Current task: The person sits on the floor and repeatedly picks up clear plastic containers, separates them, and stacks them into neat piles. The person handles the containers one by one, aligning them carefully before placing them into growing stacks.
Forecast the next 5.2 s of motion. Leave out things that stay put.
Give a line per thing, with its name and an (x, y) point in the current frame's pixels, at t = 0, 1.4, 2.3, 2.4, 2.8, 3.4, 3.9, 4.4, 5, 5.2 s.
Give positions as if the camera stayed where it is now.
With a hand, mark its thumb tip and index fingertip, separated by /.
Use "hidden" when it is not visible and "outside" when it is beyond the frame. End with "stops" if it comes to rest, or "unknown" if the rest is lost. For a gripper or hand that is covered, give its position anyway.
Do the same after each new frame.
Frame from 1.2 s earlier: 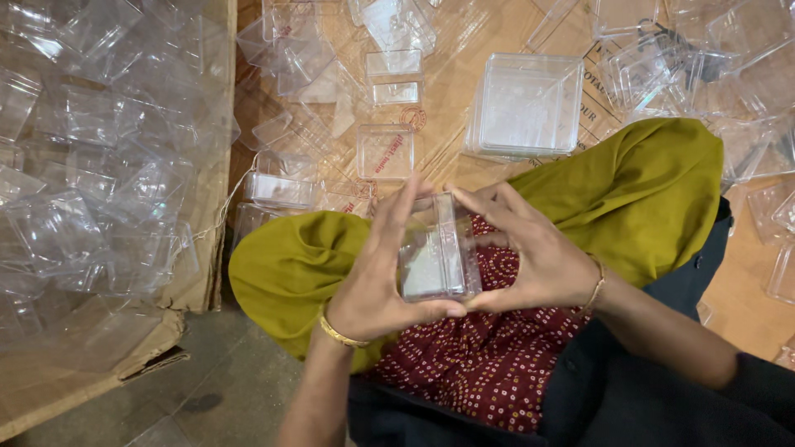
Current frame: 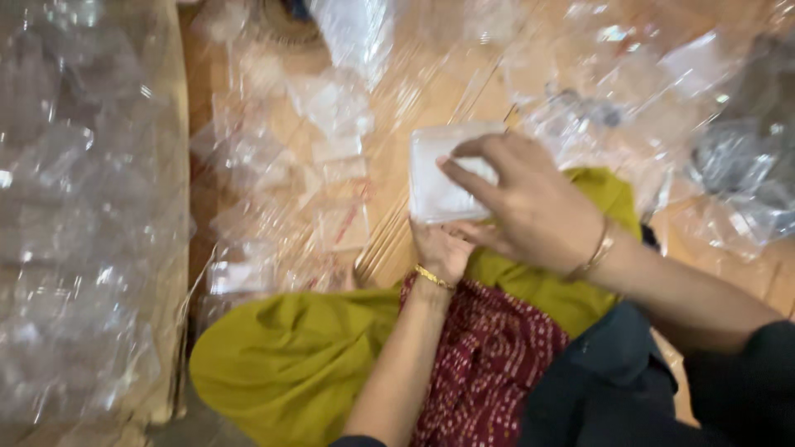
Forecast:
stack of clear plastic containers: (457, 171) (355, 71) stops
clear plastic container half: hidden (341, 114) (346, 218) (352, 216) (356, 238) (388, 243) (392, 248) (393, 249) (397, 263) (400, 262)
clear plastic container half: hidden hidden hidden (524, 139) (439, 206) (413, 236) (420, 244) (422, 245) (423, 258) (426, 257)
left hand: (406, 208)/(444, 185) (393, 118)/(381, 103) (319, 223)/(315, 200) (331, 232)/(319, 200) (311, 224)/(354, 199) (357, 217)/(393, 204) (366, 222)/(398, 212) (367, 224)/(402, 217) (370, 233)/(405, 231) (375, 228)/(408, 223)

